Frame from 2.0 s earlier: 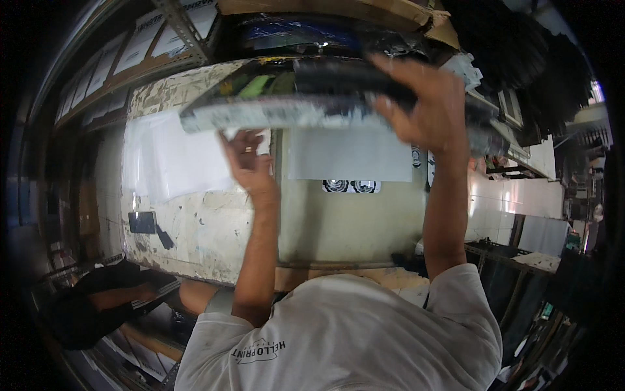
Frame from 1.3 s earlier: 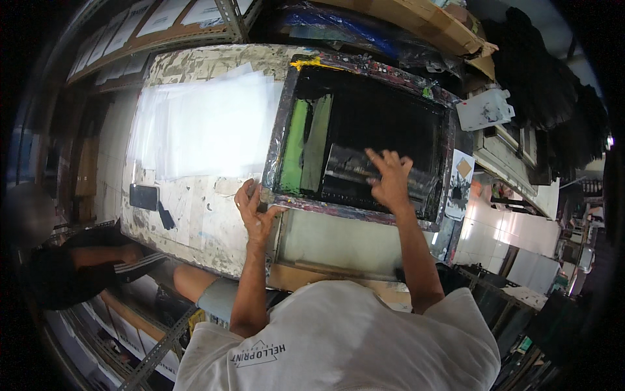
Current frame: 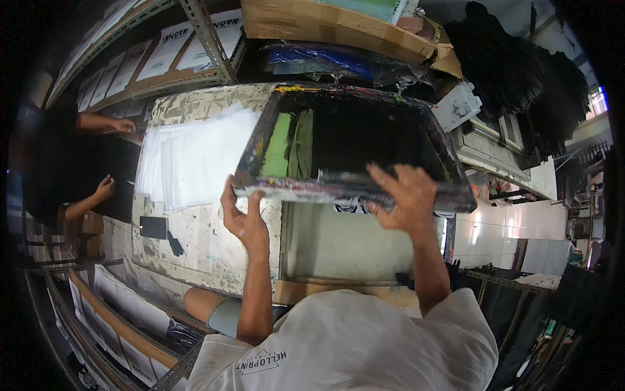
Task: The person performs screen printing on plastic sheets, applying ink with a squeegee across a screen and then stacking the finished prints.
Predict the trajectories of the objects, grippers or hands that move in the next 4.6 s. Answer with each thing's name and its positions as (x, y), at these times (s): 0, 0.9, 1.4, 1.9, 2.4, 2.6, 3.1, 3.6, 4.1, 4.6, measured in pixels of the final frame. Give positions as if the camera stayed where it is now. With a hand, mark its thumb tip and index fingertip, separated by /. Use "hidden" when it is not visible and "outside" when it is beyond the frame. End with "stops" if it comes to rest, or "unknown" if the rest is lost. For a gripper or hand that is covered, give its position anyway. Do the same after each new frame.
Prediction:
ink-stained screen printing frame: (352, 147) (375, 83) (343, 75) (343, 71) (350, 70) (359, 74) (379, 77) (377, 84) (354, 155) (350, 156)
black squeegee: (381, 184) (404, 56) (398, 54) (397, 49) (399, 48) (399, 48) (406, 50) (407, 61) (378, 188) (372, 166)
translucent plastic sheet: hidden (369, 160) (274, 157) (163, 200) (163, 200) (163, 200) (163, 200) hidden hidden hidden
translucent plastic sheet: hidden hidden hidden (224, 158) (284, 168) (318, 166) (362, 163) (368, 160) stops
left hand: (258, 193)/(232, 179) (309, 179)/(307, 186) (209, 194)/(210, 197) (282, 188)/(275, 180) (318, 195)/(312, 176) (336, 191)/(336, 172) (380, 194)/(386, 175) (368, 180)/(364, 152) (281, 219)/(252, 194) (287, 229)/(264, 210)
right hand: (366, 204)/(369, 165) (386, 64)/(396, 37) (396, 68)/(408, 40) (393, 67)/(404, 37) (399, 61)/(411, 35) (396, 58)/(406, 32) (389, 58)/(408, 34) (394, 74)/(404, 46) (375, 196)/(369, 175) (367, 177)/(360, 149)

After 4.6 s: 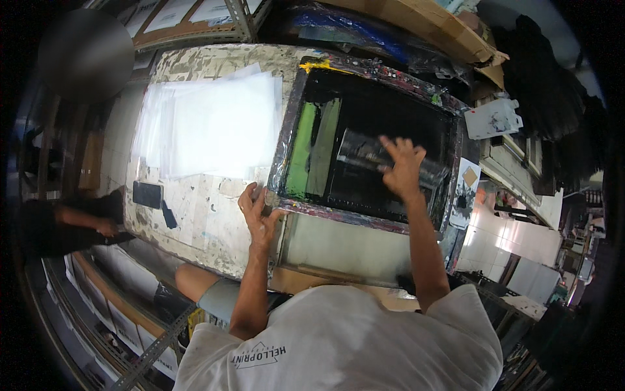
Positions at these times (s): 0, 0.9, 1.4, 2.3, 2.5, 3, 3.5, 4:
ink-stained screen printing frame: (369, 142) (373, 144) (393, 132) (453, 94) (393, 63) (364, 52) (370, 56) (369, 57)
black squeegee: (391, 158) (402, 147) (442, 159) (466, 47) (455, 44) (432, 39) (440, 39) (439, 38)
translucent plastic sheet: (391, 154) (391, 154) (391, 154) (386, 156) (323, 143) (202, 146) (95, 184) (95, 184)
left hand: (289, 210)/(267, 187) (287, 209)/(265, 187) (266, 156)/(232, 139) (299, 158)/(300, 162) (242, 168)/(245, 172) (199, 172)/(187, 169) (260, 156)/(260, 154) (256, 147)/(256, 147)
right hand: (383, 168)/(382, 137) (396, 147)/(386, 130) (420, 182)/(442, 133) (438, 52)/(451, 25) (452, 65)/(460, 29) (441, 59)/(454, 28) (455, 63)/(465, 33) (457, 59)/(465, 31)

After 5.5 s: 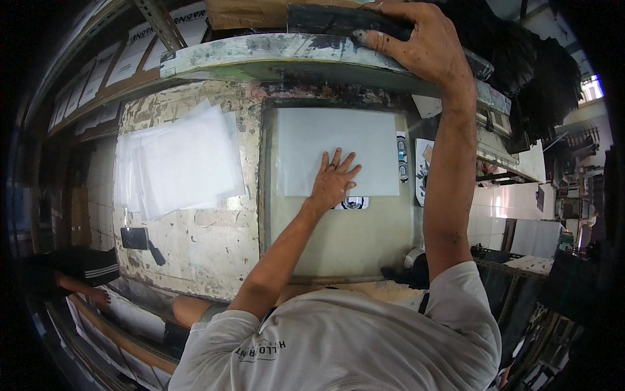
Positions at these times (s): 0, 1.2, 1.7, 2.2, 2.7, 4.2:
ink-stained screen printing frame: (332, 59) (324, 148) (322, 149) (327, 146) (341, 146) (338, 63)
black squeegee: (381, 25) (350, 196) (347, 116) (347, 102) (370, 192) (391, 32)
translucent plastic sheet: (338, 152) hidden hidden hidden hidden (221, 165)
left hand: (353, 184)/(359, 167) (267, 228)/(233, 206) (267, 232)/(238, 211) (261, 230)/(238, 213) (236, 205)/(211, 188) (167, 218)/(165, 220)
right hand: (362, 42)/(374, 12) (341, 200)/(332, 177) (343, 124)/(335, 97) (343, 105)/(332, 90) (352, 210)/(353, 174) (374, 46)/(389, 19)

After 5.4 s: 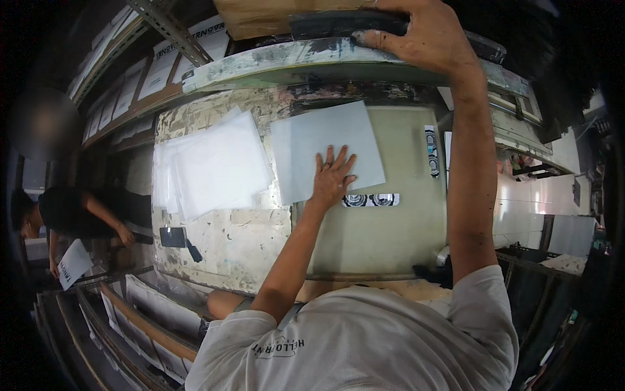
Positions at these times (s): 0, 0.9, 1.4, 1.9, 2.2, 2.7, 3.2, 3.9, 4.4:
ink-stained screen printing frame: (356, 64) (347, 61) (346, 59) (356, 64) (350, 63) (346, 64) (341, 83) (352, 150) (350, 147)
black squeegee: (386, 27) (384, 23) (383, 22) (376, 30) (380, 30) (387, 31) (384, 47) (379, 195) (369, 102)
translucent plastic sheet: (327, 152) (350, 150) (338, 152) (370, 148) (368, 150) (369, 151) (366, 152) hidden hidden
left hand: (354, 179)/(354, 155) (310, 161)/(314, 162) (323, 181)/(312, 156) (366, 180)/(354, 151) (370, 187)/(359, 160) (374, 190)/(367, 167) (348, 174)/(330, 146) (302, 225)/(267, 207) (304, 230)/(268, 211)
right hand: (364, 40)/(378, 9) (367, 35)/(379, 11) (365, 35)/(377, 11) (366, 35)/(379, 13) (362, 34)/(376, 13) (364, 36)/(381, 14) (378, 64)/(385, 34) (371, 206)/(359, 180) (363, 111)/(352, 86)

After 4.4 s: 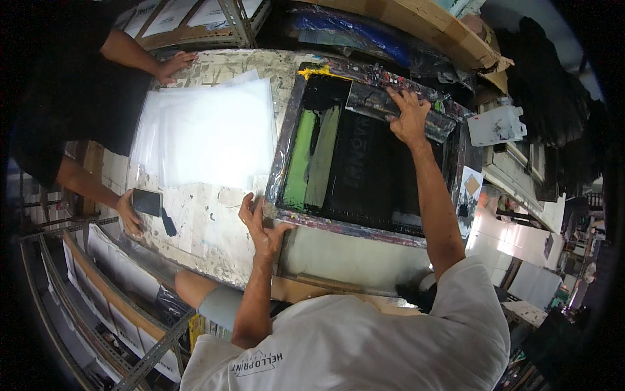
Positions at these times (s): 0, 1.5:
ink-stained screen printing frame: (369, 152) (423, 89)
black squeegee: (400, 110) (476, 73)
left hand: (298, 226)/(262, 197) (315, 172)/(301, 162)
right hand: (390, 117)/(389, 89) (457, 91)/(472, 56)

